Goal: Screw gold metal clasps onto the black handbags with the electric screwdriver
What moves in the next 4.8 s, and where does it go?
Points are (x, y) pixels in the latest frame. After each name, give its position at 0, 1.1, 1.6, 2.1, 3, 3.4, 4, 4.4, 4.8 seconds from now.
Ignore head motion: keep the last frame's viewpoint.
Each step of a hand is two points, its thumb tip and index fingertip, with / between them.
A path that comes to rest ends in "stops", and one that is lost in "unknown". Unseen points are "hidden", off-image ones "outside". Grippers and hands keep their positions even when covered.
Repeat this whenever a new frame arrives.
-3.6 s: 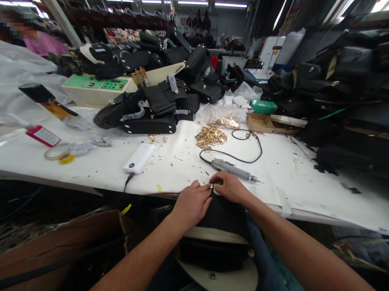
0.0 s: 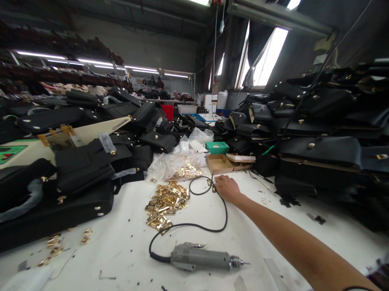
gold clasp plate: hidden hidden (208, 183) (201, 181) outside outside outside outside outside
right hand: (217, 184)/(216, 182) (208, 184)/(210, 184) (210, 186)/(212, 185) (203, 185)/(204, 189) outside outside outside outside outside

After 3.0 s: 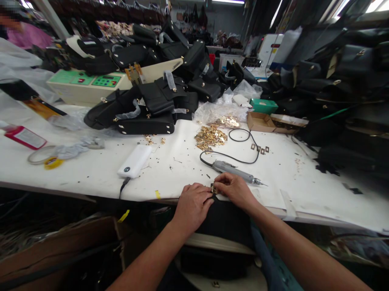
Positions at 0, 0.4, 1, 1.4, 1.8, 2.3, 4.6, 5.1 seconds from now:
gray electric screwdriver: (234, 172) (234, 172) (234, 172) (234, 172) (234, 172) (234, 172) (322, 141) (318, 142)
right hand: (215, 185)/(216, 185) (214, 185)/(213, 185) (215, 185)/(213, 182) (219, 194)/(213, 186) (218, 192)/(212, 188) (219, 193)/(213, 188) (310, 138)/(309, 146) (306, 139)/(306, 146)

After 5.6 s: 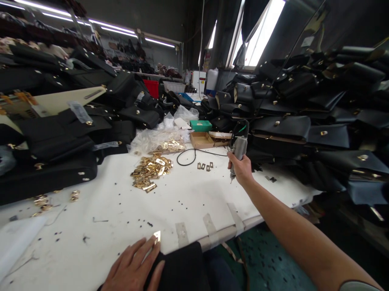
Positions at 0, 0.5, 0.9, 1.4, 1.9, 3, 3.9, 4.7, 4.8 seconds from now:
gray electric screwdriver: (238, 154) (188, 191) (175, 203) (175, 205) (176, 204) (177, 207) (181, 199) (165, 197) (164, 197)
right hand: (229, 153)/(231, 159) (177, 188)/(182, 191) (163, 200)/(171, 205) (163, 202)/(170, 208) (163, 203)/(170, 209) (164, 207)/(170, 212) (166, 199)/(171, 203) (146, 206)/(152, 209) (143, 209)/(150, 216)

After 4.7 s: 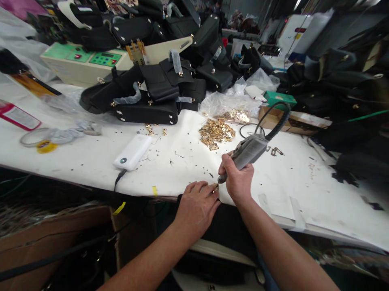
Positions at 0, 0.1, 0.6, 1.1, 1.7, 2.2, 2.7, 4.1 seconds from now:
gray electric screwdriver: (244, 155) (242, 155) (231, 155) (258, 162) (254, 165) (254, 168) (253, 167) (229, 169)
right hand: (225, 155)/(225, 161) (221, 157)/(223, 165) (211, 161)/(215, 169) (244, 156)/(241, 167) (238, 160)/(236, 170) (235, 164)/(233, 177) (234, 165)/(232, 178) (209, 173)/(214, 180)

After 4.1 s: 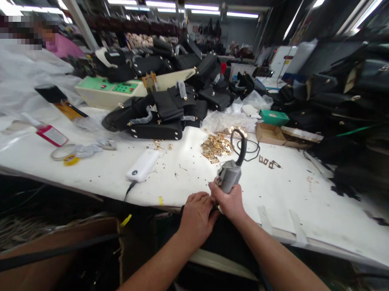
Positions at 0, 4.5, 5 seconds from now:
black handbag with plastic-wrapped handle: (170, 103) hidden (187, 96)

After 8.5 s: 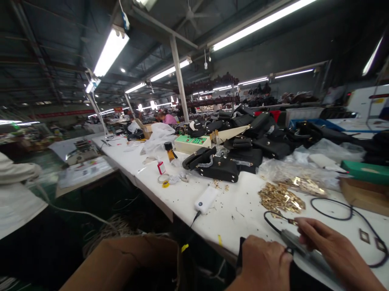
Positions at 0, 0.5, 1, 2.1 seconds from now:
black handbag with plastic-wrapped handle: (292, 276) outside outside outside
gold clasp frame: (292, 221) (312, 258) (295, 242) (288, 238)
left hand: (292, 260)/(286, 262) outside (292, 247)/(294, 245) (289, 242)/(292, 243)
right hand: (296, 220)/(297, 229) (326, 271)/(314, 263) (302, 245)/(295, 244) (296, 242)/(284, 235)

